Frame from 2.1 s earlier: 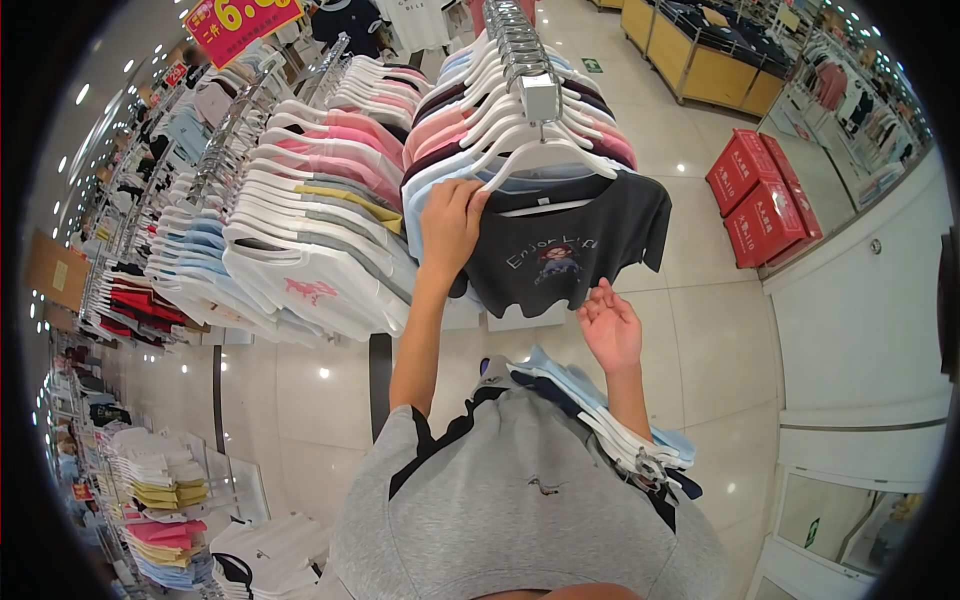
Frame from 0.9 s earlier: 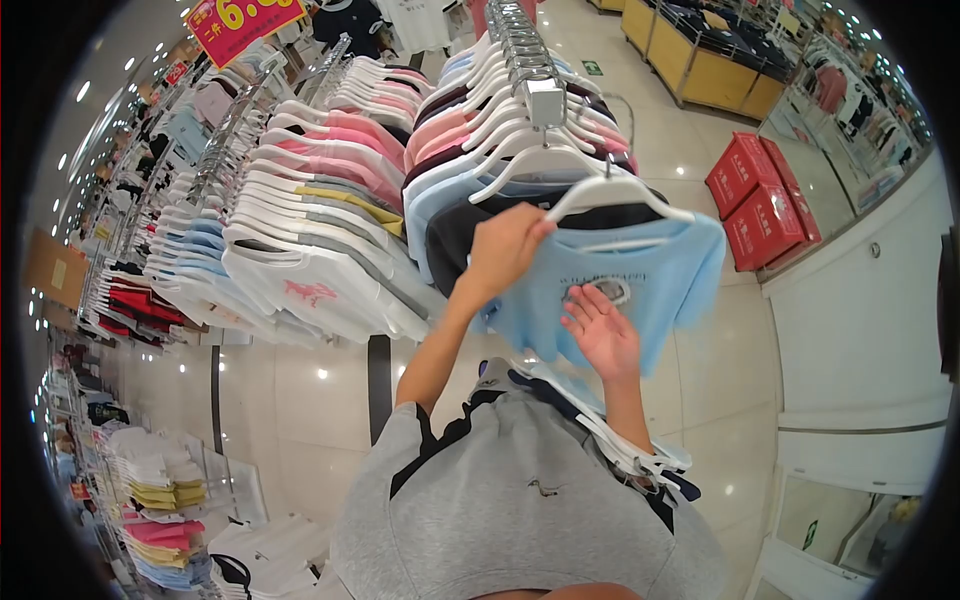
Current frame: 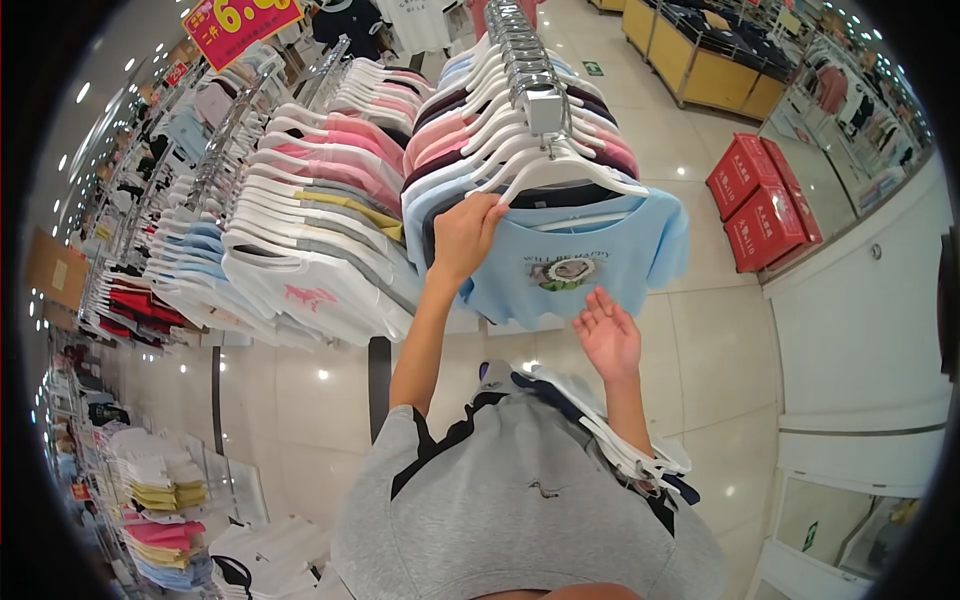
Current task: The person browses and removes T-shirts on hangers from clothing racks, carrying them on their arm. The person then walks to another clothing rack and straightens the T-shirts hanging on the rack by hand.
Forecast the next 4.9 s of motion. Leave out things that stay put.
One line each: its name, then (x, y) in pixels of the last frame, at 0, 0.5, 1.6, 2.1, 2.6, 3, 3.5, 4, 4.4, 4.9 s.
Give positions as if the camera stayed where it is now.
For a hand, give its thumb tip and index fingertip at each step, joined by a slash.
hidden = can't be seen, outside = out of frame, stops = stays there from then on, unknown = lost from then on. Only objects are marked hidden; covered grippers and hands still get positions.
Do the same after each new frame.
light blue Will Be Happy T-shirt: (567, 267) (561, 270) (549, 213) (549, 213) (549, 213) (549, 213) (549, 213) (549, 213) hidden hidden
white T-shirt with pink print: (593, 402) (591, 400) (594, 356) (581, 264) (561, 271) (546, 268) stops
navy graphic T-shirt: (552, 394) (551, 394) (565, 394) (566, 392) (563, 392) (592, 407) (555, 386) (571, 358) (581, 279) (582, 265)
navy graphic T-shirt: hidden hidden hidden hidden hidden hidden hidden (670, 474) (581, 401) (577, 401)
left hand: (505, 206)/(499, 203) (503, 207)/(497, 203) (578, 324)/(573, 319) (519, 206)/(514, 208) (506, 225)/(500, 225) (582, 403)/(591, 382) (594, 441)/(599, 424) (568, 312)/(564, 299) (513, 221)/(507, 214) (513, 190)/(509, 187)
right hand: (620, 308)/(598, 288) (615, 306)/(595, 287) (627, 307)/(609, 284) (615, 306)/(590, 286) (609, 303)/(589, 284) (604, 299)/(587, 281) (602, 300)/(587, 281) (622, 313)/(596, 293) (604, 314)/(574, 298) (599, 313)/(577, 296)

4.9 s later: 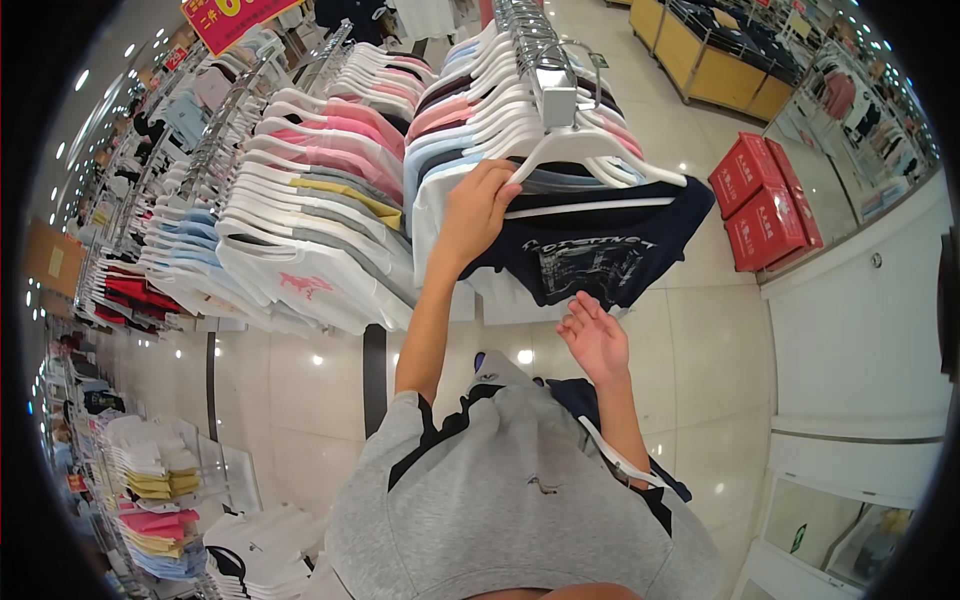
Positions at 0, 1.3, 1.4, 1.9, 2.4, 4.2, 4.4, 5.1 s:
navy graphic T-shirt: (585, 261) (554, 267) (554, 267) (554, 267) (554, 267) hidden hidden hidden
navy graphic T-shirt: (576, 400) (590, 384) (578, 363) (569, 265) (554, 276) (489, 276) stops
left hand: (519, 183)/(515, 179) (595, 359)/(591, 349) (586, 336)/(581, 326) (526, 175)/(517, 174) (500, 197)/(490, 201) (388, 525)/(392, 524) (387, 538)/(390, 536) (322, 482)/(324, 484)
right hand: (602, 311)/(580, 293) (618, 309)/(602, 294) (615, 323)/(599, 307) (601, 327)/(584, 312) (623, 310)/(622, 295) (363, 376)/(365, 372) (350, 374)/(352, 374) (356, 380)/(361, 376)

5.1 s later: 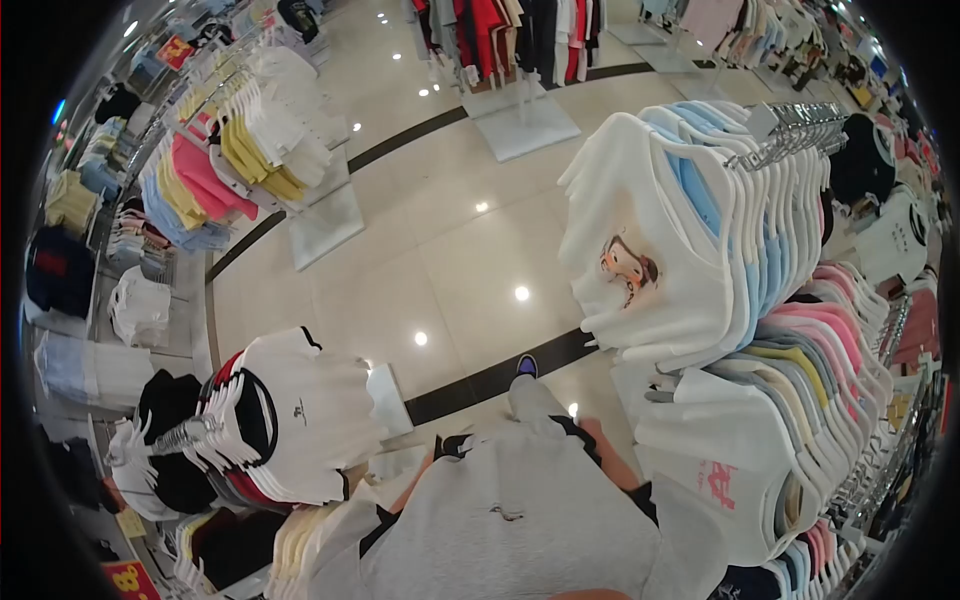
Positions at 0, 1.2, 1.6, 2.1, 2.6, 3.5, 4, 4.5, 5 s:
white T-shirt with cartoon girl: (630, 262) (630, 262) (649, 290) (607, 241) (574, 256) (562, 254) (551, 255) stops
white T-shirt with dark lettering: hidden hidden hidden hidden (639, 193) (591, 169) (575, 162) stops
light blue T-shirt with round print: hidden hidden hidden hidden hidden (637, 164) (644, 172) (587, 154) (587, 156)
sheer white T-shirt: hidden hidden hidden hidden hidden hidden hidden (634, 151) (658, 182)
left hand: (440, 440)/(438, 440) (624, 202)/(633, 204) (635, 209)/(647, 217) (632, 200)/(668, 198) (622, 180)/(652, 186) (610, 182)/(636, 195) (605, 186)/(632, 187) (604, 178)/(649, 185) (603, 182)/(642, 188)
right hand: (574, 426)/(579, 427) (730, 234)/(749, 214) (739, 232)/(757, 223) (649, 245)/(665, 221) (731, 224)/(748, 221) (694, 223)/(719, 209) (754, 209)/(767, 216) (648, 234)/(671, 216) (753, 205)/(770, 203)

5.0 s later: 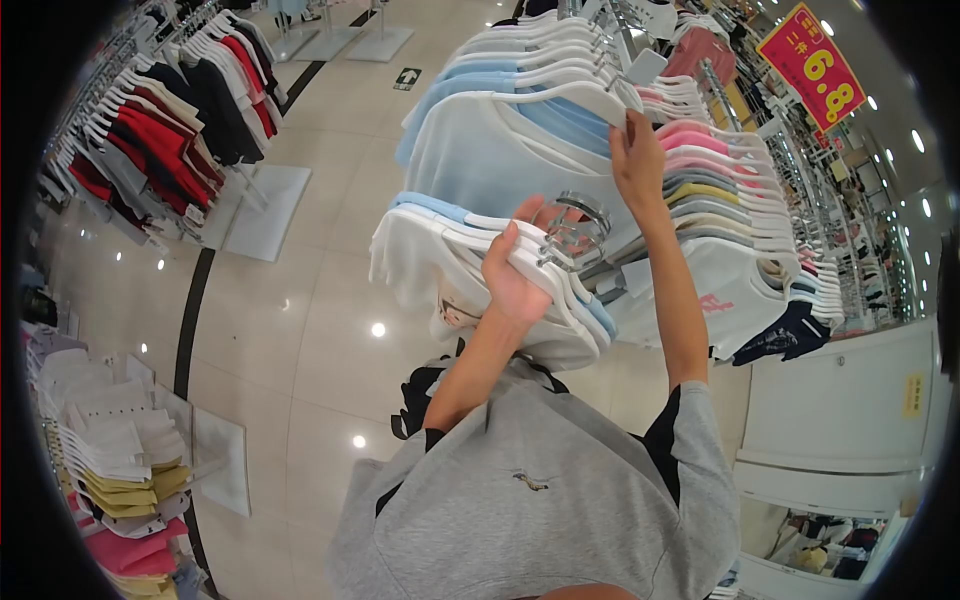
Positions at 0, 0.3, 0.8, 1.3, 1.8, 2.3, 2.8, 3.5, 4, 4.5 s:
white T-shirt with cartoon girl: (456, 307) (449, 303) (452, 304) (447, 299) (452, 297) (441, 302) (447, 289) stops
white T-shirt with dark lettering: (458, 228) (446, 223) (455, 220) (445, 213) (449, 211) hidden hidden hidden hidden hidden
light blue T-shirt with round print: (441, 207) (435, 203) (440, 202) (436, 195) (437, 196) (430, 196) (438, 187) (425, 184) (441, 186) hidden
sheer white T-shirt: (507, 168) (497, 169) (466, 202) (461, 195) (464, 197) hidden hidden hidden hidden hidden
light blue T-shirt with dark patch print: hidden hidden (519, 159) (522, 152) (452, 179) (446, 179) (452, 169) (439, 168) (456, 169) hidden
light blue T-shirt with script lettering: hidden hidden hidden hidden (517, 148) (529, 141) (466, 162) (451, 159) (465, 162) hidden
light blue T-shirt with dark patch print: hidden hidden hidden hidden hidden hidden (523, 135) (525, 140) (477, 156) (467, 153)
left hand: (509, 227)/(537, 198) (494, 221)/(542, 177) (493, 219)/(522, 206) (487, 214)/(540, 174) (480, 210)/(522, 180) (486, 214)/(536, 174) (474, 206)/(533, 176) (480, 198)/(535, 161) (483, 201)/(532, 173) (480, 199)/(535, 164)
right hand: (614, 126)/(624, 112) (633, 170)/(642, 160) (622, 129)/(631, 111) (655, 135)/(657, 136) (616, 164)/(622, 135) (666, 118)/(671, 114) (604, 208)/(596, 178) (651, 161)/(654, 159) (627, 92)/(638, 77) (659, 108)/(659, 115)

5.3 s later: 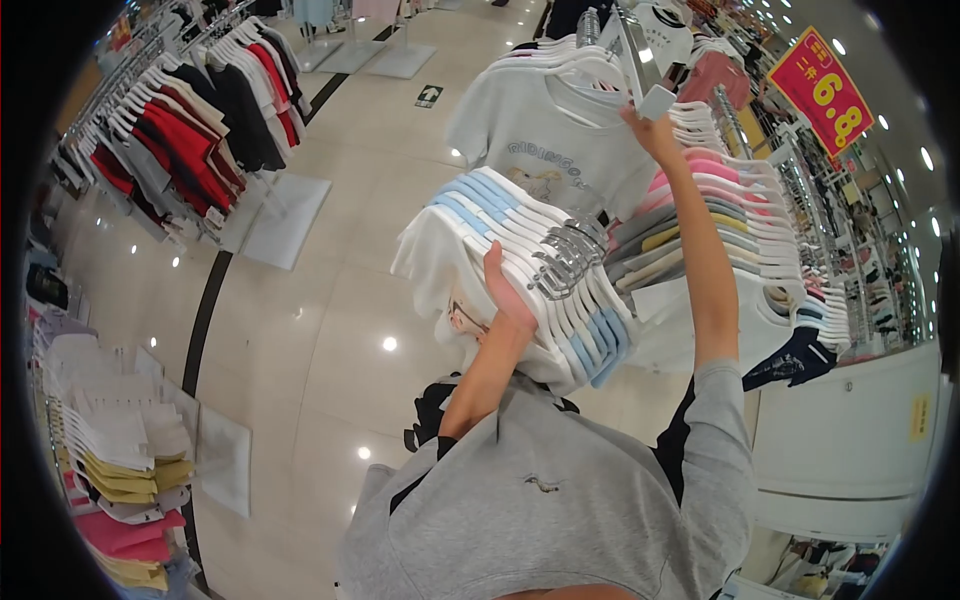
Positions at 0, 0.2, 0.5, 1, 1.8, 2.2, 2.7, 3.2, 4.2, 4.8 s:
white T-shirt with puppy print: (547, 157) (550, 157) (574, 160) (524, 177) (511, 176) (514, 171) hidden hidden hidden hidden
white T-shirt with puppy print: hidden hidden hidden (549, 141) (546, 143) (565, 134) (545, 163) (535, 166) (541, 169) hidden
white Never Give Up T-shirt: hidden hidden hidden hidden hidden hidden (560, 136) (551, 137) (586, 144) (576, 191)
left hand: (493, 243)/(529, 217) (490, 245)/(530, 208) (488, 237)/(547, 193) (480, 233)/(528, 196) (490, 240)/(518, 210) (487, 233)/(526, 203) (496, 232)/(537, 206) (493, 239)/(532, 216) (498, 237)/(532, 210) (477, 240)/(527, 210)
right hand: (621, 108)/(628, 95) (620, 102)/(629, 98) (678, 148)/(683, 152) (596, 238)/(587, 236) (617, 98)/(616, 83) (659, 107)/(663, 106) (609, 231)/(598, 213) (638, 111)/(651, 88) (659, 88)/(658, 93) (616, 247)/(606, 233)

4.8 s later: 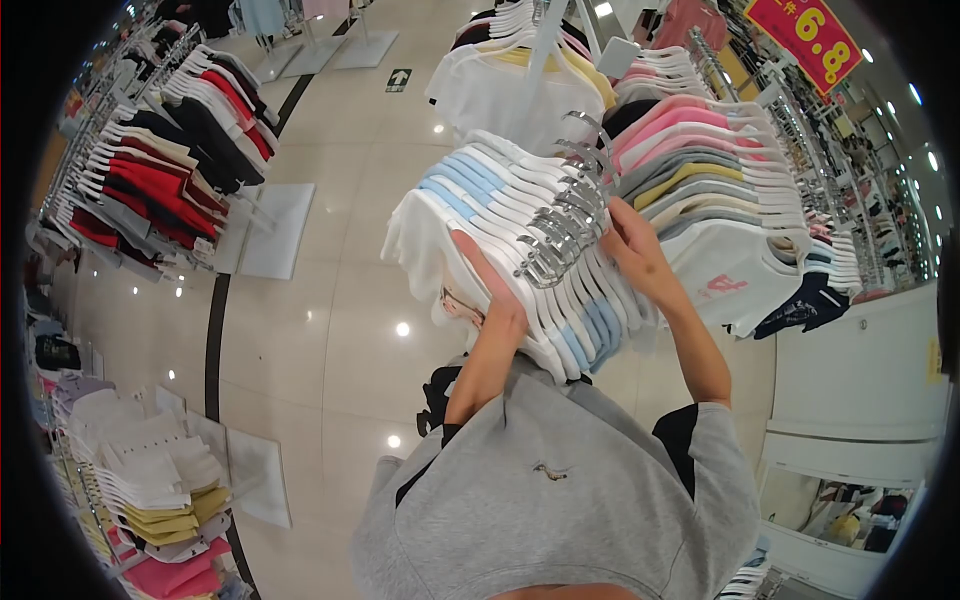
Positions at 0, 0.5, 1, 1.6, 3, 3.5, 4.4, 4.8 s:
white T-shirt with puppy print: hidden hidden hidden hidden hidden (505, 154) (528, 123) (529, 118)
white T-shirt with puppy print: hidden hidden (488, 148) (489, 147) (526, 109) (522, 107) hidden hidden
white Never Give Up T-shirt: (547, 165) (600, 200) (567, 119) (529, 98) hidden hidden hidden hidden
left hand: (449, 235)/(500, 191) (450, 237)/(499, 197) (445, 236)/(485, 198) (448, 228)/(486, 191) (447, 228)/(486, 189) (452, 217)/(511, 170) stops
right hand: (599, 221)/(587, 205) (637, 173)/(633, 169) (625, 9)/(622, 14) (592, 53)/(595, 34) (592, 30)/(582, 24) (570, 195)/(560, 201) (574, 37)/(573, 37) (562, 200)/(548, 195)

